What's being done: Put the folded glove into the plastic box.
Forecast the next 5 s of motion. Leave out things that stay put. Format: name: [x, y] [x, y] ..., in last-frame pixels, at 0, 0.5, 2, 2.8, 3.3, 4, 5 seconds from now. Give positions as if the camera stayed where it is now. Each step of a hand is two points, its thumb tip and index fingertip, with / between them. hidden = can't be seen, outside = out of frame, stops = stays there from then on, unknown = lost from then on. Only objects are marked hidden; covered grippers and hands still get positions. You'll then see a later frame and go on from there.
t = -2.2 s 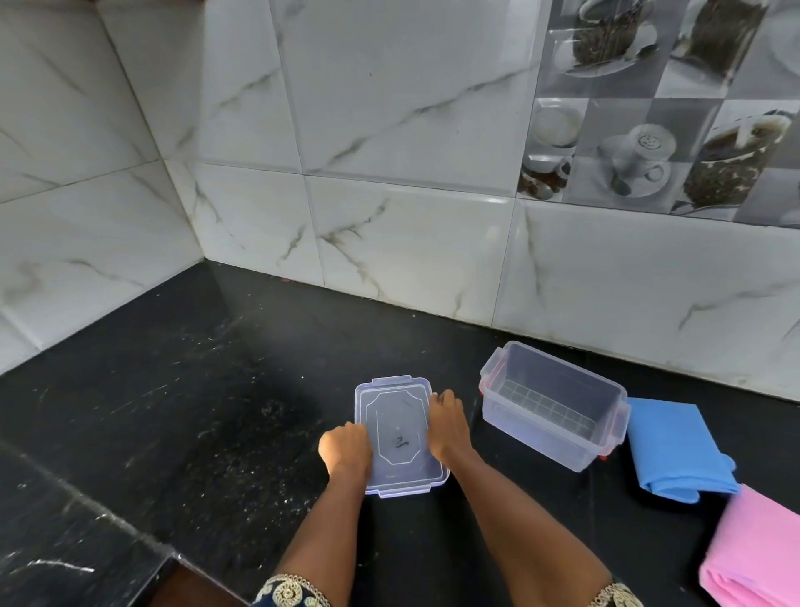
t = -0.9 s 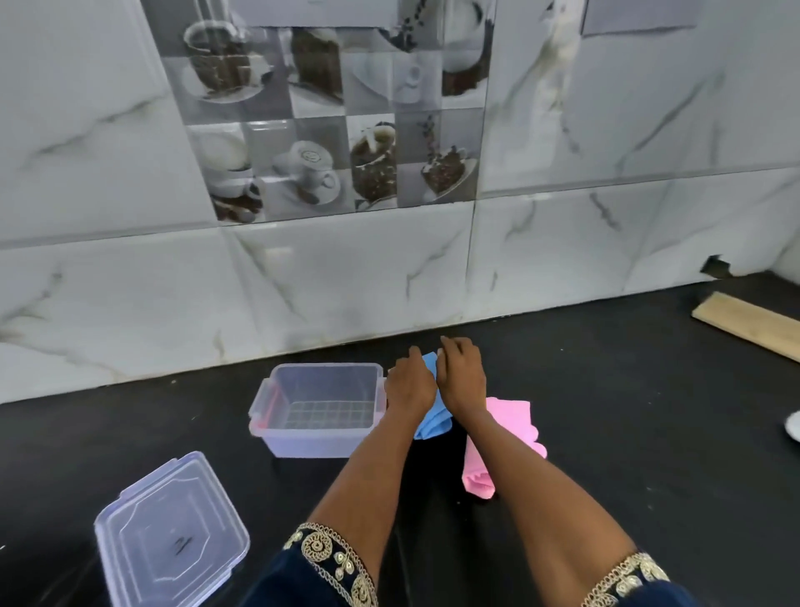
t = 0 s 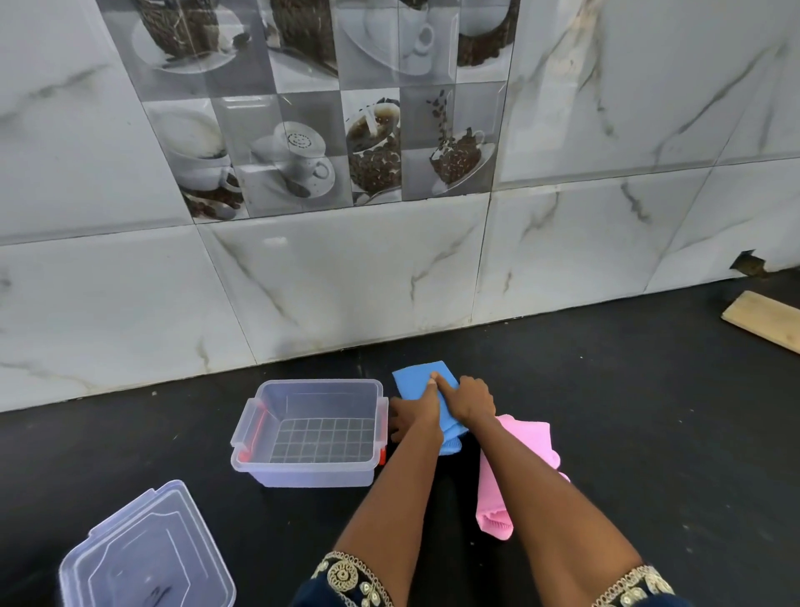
folded blue glove: [431, 403] [424, 369] [313, 408] [319, 444] [317, 454] [316, 453] [309, 478]
left hand: [431, 377]/[403, 402] [438, 348]/[411, 362] [301, 410]/[297, 395] [309, 417]/[295, 409] [310, 425]/[302, 404] [315, 431]/[325, 413] [382, 379]/[384, 390]
right hand: [434, 373]/[451, 398] [435, 335]/[445, 366] [322, 400]/[339, 382] [350, 441]/[351, 434] [339, 413]/[346, 405] [337, 408]/[338, 406] [407, 392]/[398, 394]

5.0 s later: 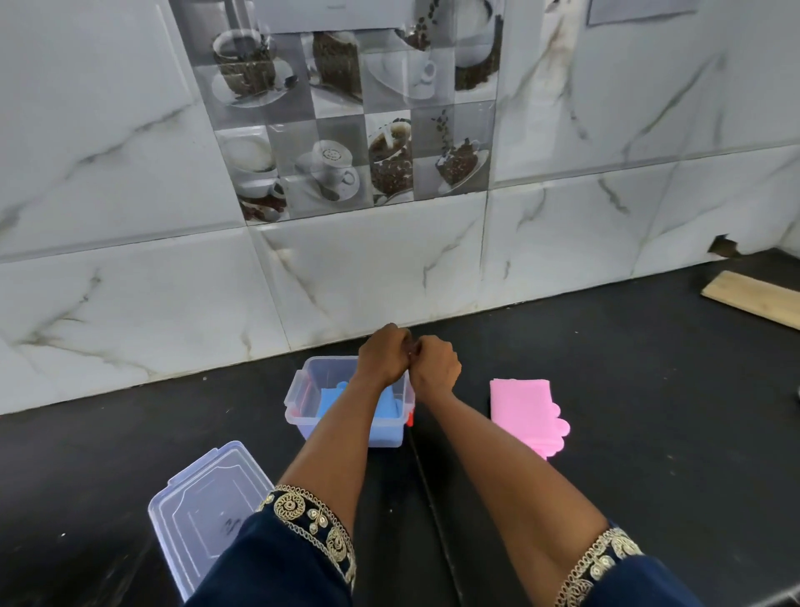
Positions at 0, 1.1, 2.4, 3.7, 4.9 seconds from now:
folded pink glove: [528, 415] [526, 421] [437, 324] [343, 394] [336, 405]
left hand: [405, 343]/[407, 353] [508, 396]/[496, 410] [438, 327]/[414, 313] [338, 389]/[321, 382] [314, 385]/[317, 379]
right hand: [426, 354]/[418, 358] [541, 399]/[563, 423] [448, 313]/[470, 348] [370, 388]/[382, 374] [318, 372]/[318, 367]

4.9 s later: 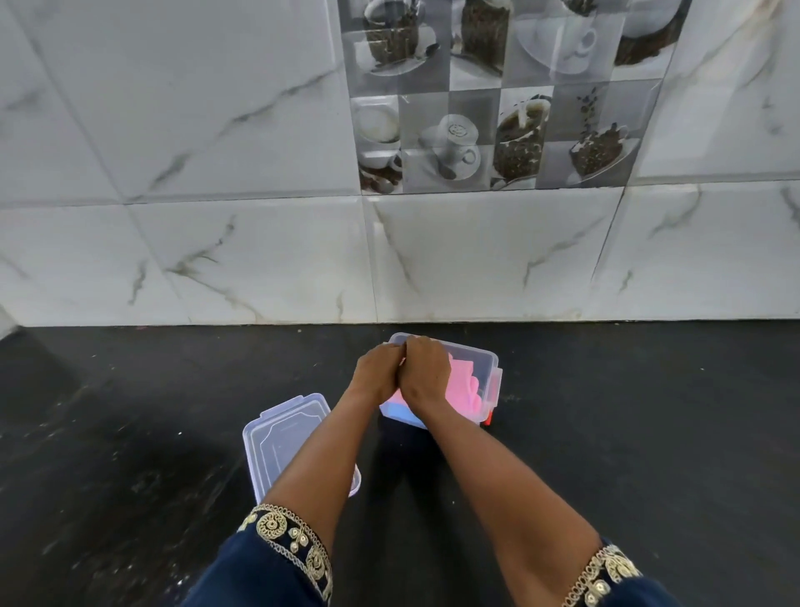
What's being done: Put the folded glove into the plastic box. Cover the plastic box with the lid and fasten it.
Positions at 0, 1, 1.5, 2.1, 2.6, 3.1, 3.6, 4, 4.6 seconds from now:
clear plastic lid: [296, 451] [300, 463] [286, 430] [274, 296] [401, 305] [436, 360] [434, 370] stops
left hand: [399, 360]/[403, 355] [256, 451]/[232, 467] [223, 418]/[222, 442] [221, 249]/[266, 278] [346, 276]/[358, 284] [393, 326]/[405, 328] [379, 339]/[388, 350] [388, 343]/[387, 352] [392, 348]/[381, 358]
right hand: [405, 349]/[406, 344] [316, 434]/[342, 413] [319, 411]/[328, 393] [332, 341]/[313, 306] [443, 310]/[445, 304] [495, 345]/[490, 372] [497, 368]/[505, 371] [495, 364]/[505, 363] [503, 346]/[499, 359]

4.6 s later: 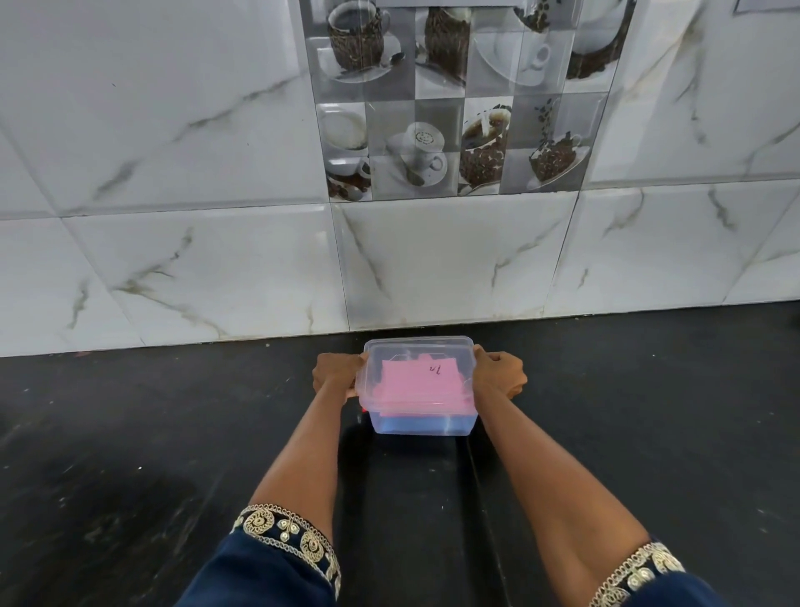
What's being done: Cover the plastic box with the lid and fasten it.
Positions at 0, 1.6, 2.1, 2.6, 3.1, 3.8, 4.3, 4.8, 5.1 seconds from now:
left hand: [369, 357]/[357, 368] [357, 366]/[360, 366] [353, 366]/[335, 372] [485, 362]/[494, 357] [476, 363]/[492, 362] [488, 363]/[485, 357] [452, 352]/[465, 331] [353, 369]/[333, 384] [364, 386]/[350, 406]

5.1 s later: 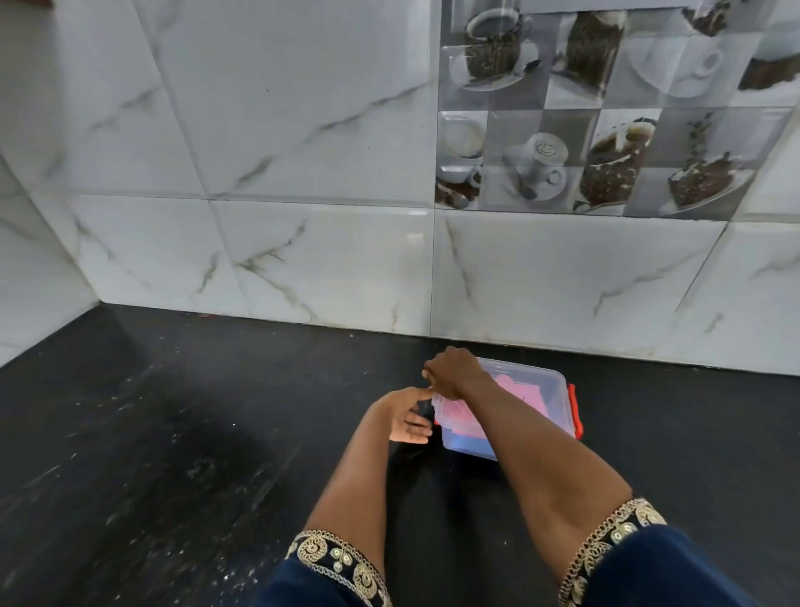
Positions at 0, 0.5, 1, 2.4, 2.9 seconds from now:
clear plastic lid: [504, 400] [504, 400] [504, 400] [501, 418] [380, 372]
clear plastic box with red latches: [504, 414] [504, 414] [504, 414] [502, 437] [381, 389]
folded blue glove: [470, 444] [470, 444] [470, 444] [511, 470] [385, 424]
folded pink glove: [498, 405] [498, 405] [498, 405] [509, 428] [380, 377]
left hand: [440, 395]/[422, 411] [440, 393]/[436, 387] [459, 393]/[430, 391] [469, 430]/[478, 442] [343, 367]/[342, 349]
right hand: [428, 368]/[434, 372] [412, 358]/[432, 379] [431, 365]/[457, 363] [525, 379]/[534, 379] [424, 370]/[439, 367]

